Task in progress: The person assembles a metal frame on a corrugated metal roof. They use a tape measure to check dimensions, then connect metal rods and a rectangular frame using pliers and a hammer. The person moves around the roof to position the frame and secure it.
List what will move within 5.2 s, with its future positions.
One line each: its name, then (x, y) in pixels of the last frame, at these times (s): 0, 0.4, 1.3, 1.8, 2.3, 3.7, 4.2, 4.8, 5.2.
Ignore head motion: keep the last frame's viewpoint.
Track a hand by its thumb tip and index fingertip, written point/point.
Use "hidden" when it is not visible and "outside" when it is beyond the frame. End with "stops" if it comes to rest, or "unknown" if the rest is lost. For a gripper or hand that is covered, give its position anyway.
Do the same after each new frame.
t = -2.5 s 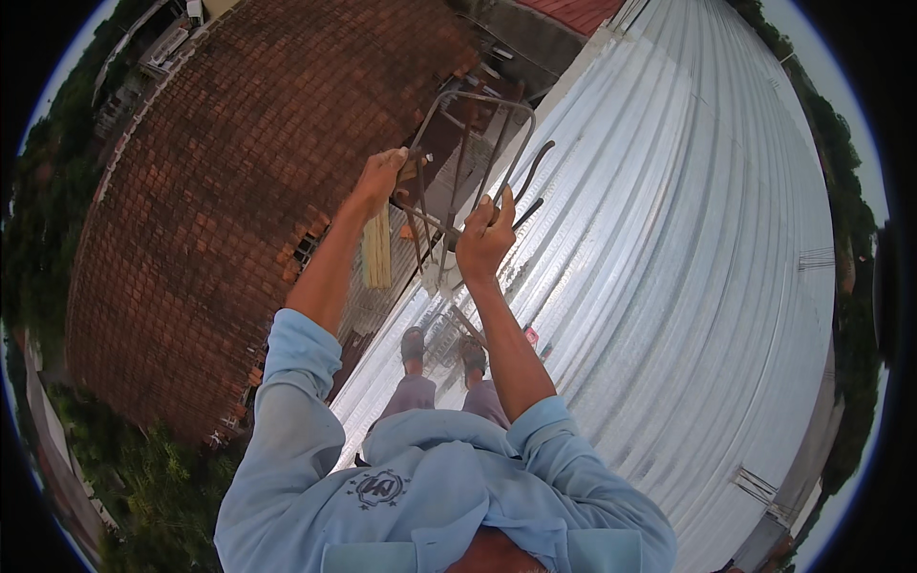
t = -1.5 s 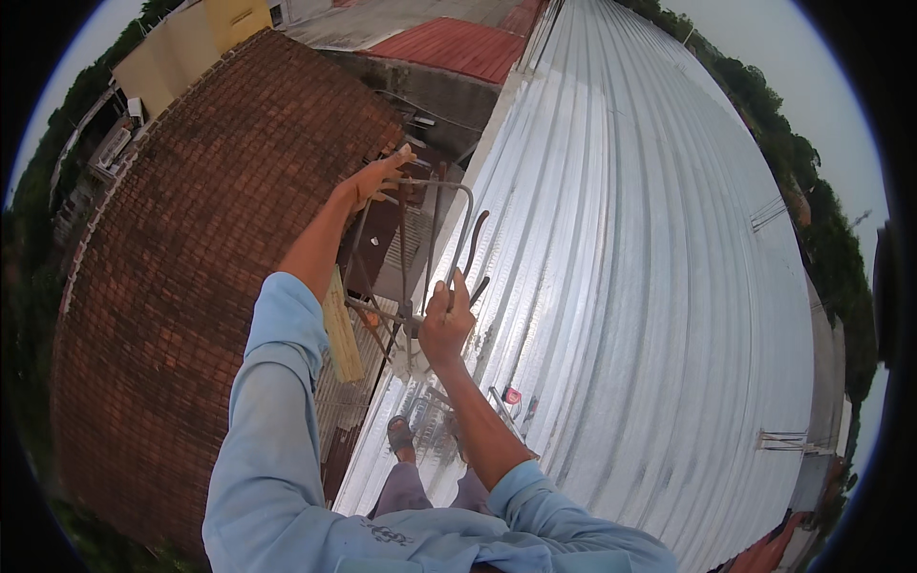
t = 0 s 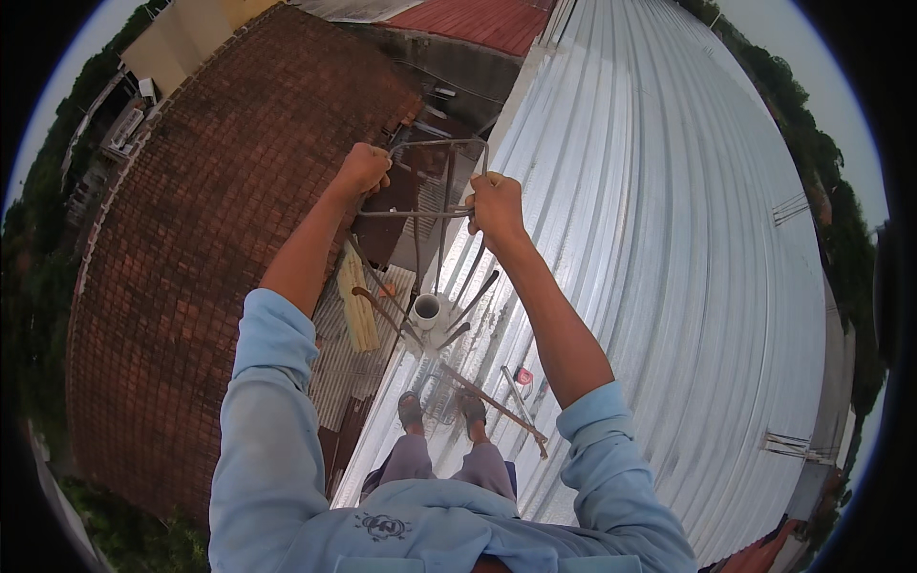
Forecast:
rectangular steel rebar frame: (427, 179) (453, 211) (443, 224) (450, 230) (440, 228) (434, 241) (430, 232) stops
left hand: (391, 164)/(394, 168) (412, 178)/(410, 190) (421, 361)/(398, 338) (479, 302)/(470, 297) (483, 326)/(461, 299) (380, 258)/(369, 242) (353, 253)/(342, 240) (428, 347)/(389, 330) (441, 343)/(438, 336)
right hand: (476, 178)/(470, 186) (506, 221)/(504, 211) (490, 249)/(496, 238) (495, 249)/(490, 243) (486, 262)/(493, 246) (476, 277)/(486, 258) (469, 271)/(478, 255) (460, 257)/(450, 265) (457, 260)/(450, 268)

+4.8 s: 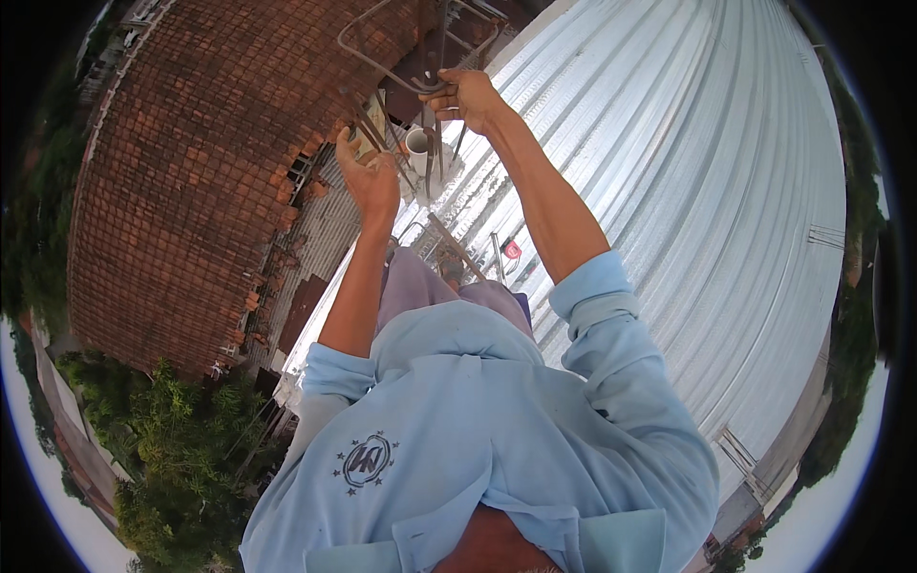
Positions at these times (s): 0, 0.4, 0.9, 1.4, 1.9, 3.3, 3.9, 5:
left hand: (385, 153)/(350, 132) (403, 154)/(405, 150) (395, 90)/(416, 91) (394, 79)/(405, 90) (392, 85)/(406, 96) (385, 81)/(409, 91) (384, 91)/(397, 104) (395, 93)/(416, 114)
right hand: (445, 72)/(433, 79) (440, 74)/(432, 81) (440, 74)/(434, 81) (438, 86)/(434, 95) (536, 73)/(522, 61) (412, 103)/(428, 95) (427, 106)/(440, 99) (384, 34)/(402, 43)

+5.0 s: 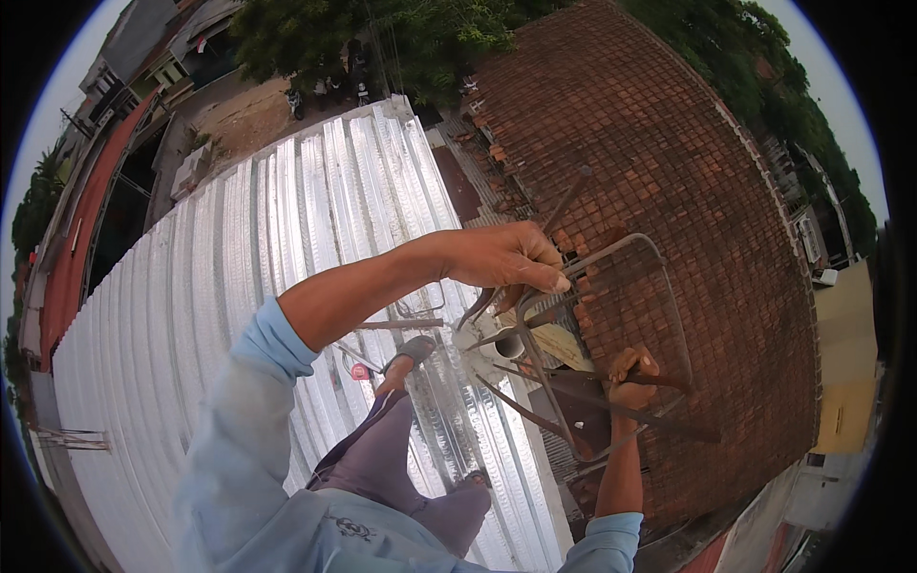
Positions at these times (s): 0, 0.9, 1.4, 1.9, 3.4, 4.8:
rectangular steel rebar frame: (602, 351) (610, 341) (614, 343) (608, 331) (590, 329) (629, 359)
left hand: (568, 287)/(527, 300) (586, 286)/(556, 303) (570, 263)/(544, 286) (558, 240)/(545, 264) (525, 267)/(552, 197) (591, 251)/(632, 161)
right hand: (649, 357)/(628, 372) (622, 314)/(600, 324) (627, 332)/(610, 318) (620, 331)/(603, 291) (622, 332)/(597, 313) (634, 352)/(614, 336)

